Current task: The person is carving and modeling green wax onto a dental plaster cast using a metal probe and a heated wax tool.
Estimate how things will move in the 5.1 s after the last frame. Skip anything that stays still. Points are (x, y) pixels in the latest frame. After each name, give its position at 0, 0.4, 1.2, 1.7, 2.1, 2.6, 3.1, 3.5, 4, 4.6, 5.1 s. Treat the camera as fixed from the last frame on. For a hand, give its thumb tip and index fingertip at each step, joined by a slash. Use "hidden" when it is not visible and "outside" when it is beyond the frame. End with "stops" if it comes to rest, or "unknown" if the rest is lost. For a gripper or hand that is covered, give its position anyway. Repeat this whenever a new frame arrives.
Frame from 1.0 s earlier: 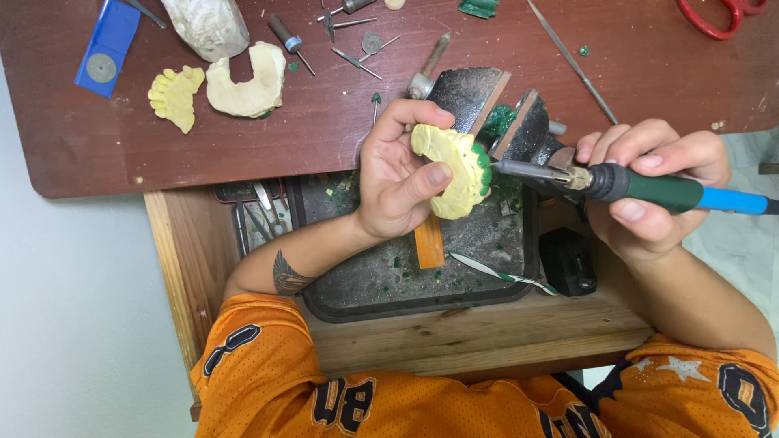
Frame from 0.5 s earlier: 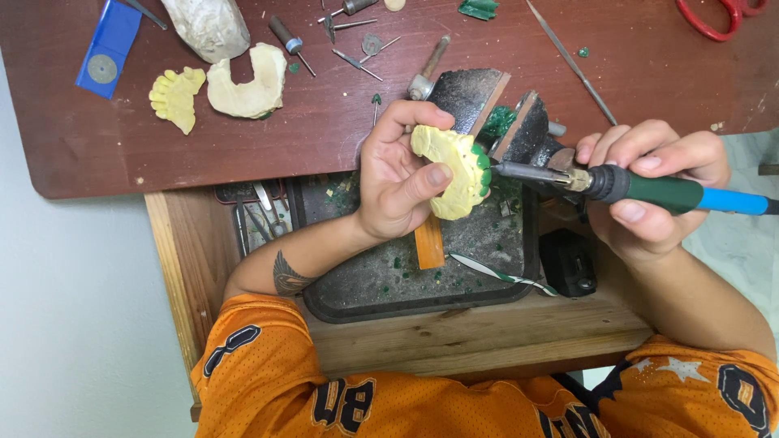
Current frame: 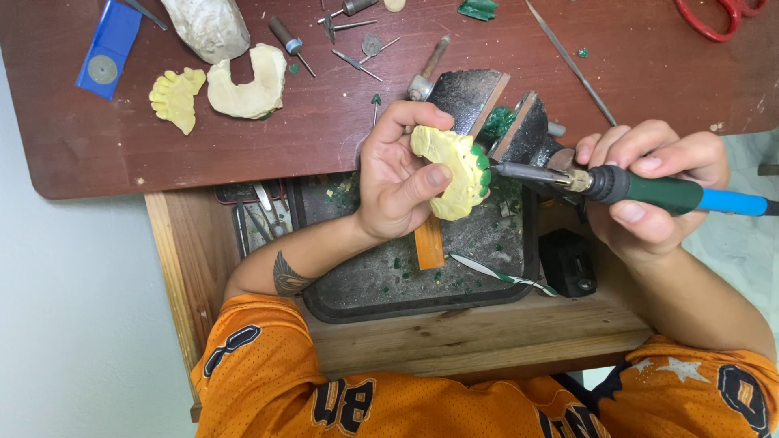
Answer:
yellow dental cast with green wax: (455, 169) (455, 169) (447, 160) (448, 159) (447, 151) (450, 154) stops
green and blue soldering iron: (639, 187) (639, 187) (651, 174) (661, 171) (658, 160) (657, 159) (663, 162) (641, 191) stops
left hand: (446, 174)/(443, 120) (446, 176)/(441, 120) (442, 180)/(432, 89) (444, 180)/(429, 106) (456, 186)/(417, 104) (455, 184)/(427, 111) stops
right hand: (618, 206)/(656, 170) (619, 207)/(657, 170) (650, 191)/(666, 152) (650, 186)/(676, 149) (649, 167)/(679, 144) (651, 165)/(677, 143) (654, 171)/(681, 146) (620, 208)/(655, 171) stops

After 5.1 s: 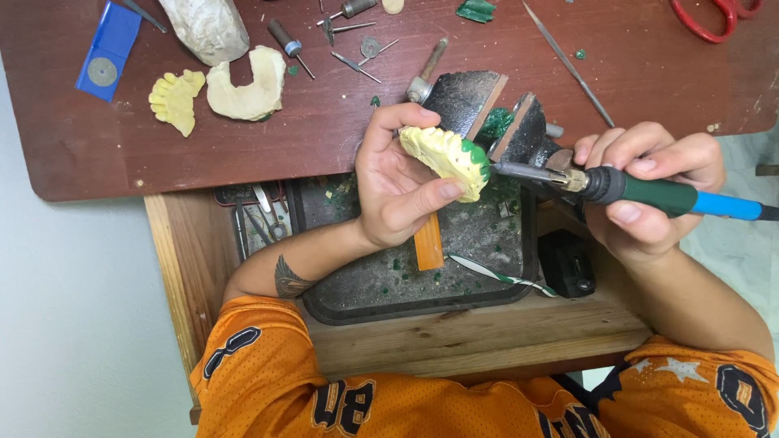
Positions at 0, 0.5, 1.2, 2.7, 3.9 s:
green and blue soldering iron: (638, 190) (638, 189) (645, 186) (652, 184) (632, 196)
right hand: (615, 209)/(649, 173) (615, 206)/(650, 170) (619, 202)/(659, 167) (630, 200)/(664, 166) (609, 212)/(647, 176)

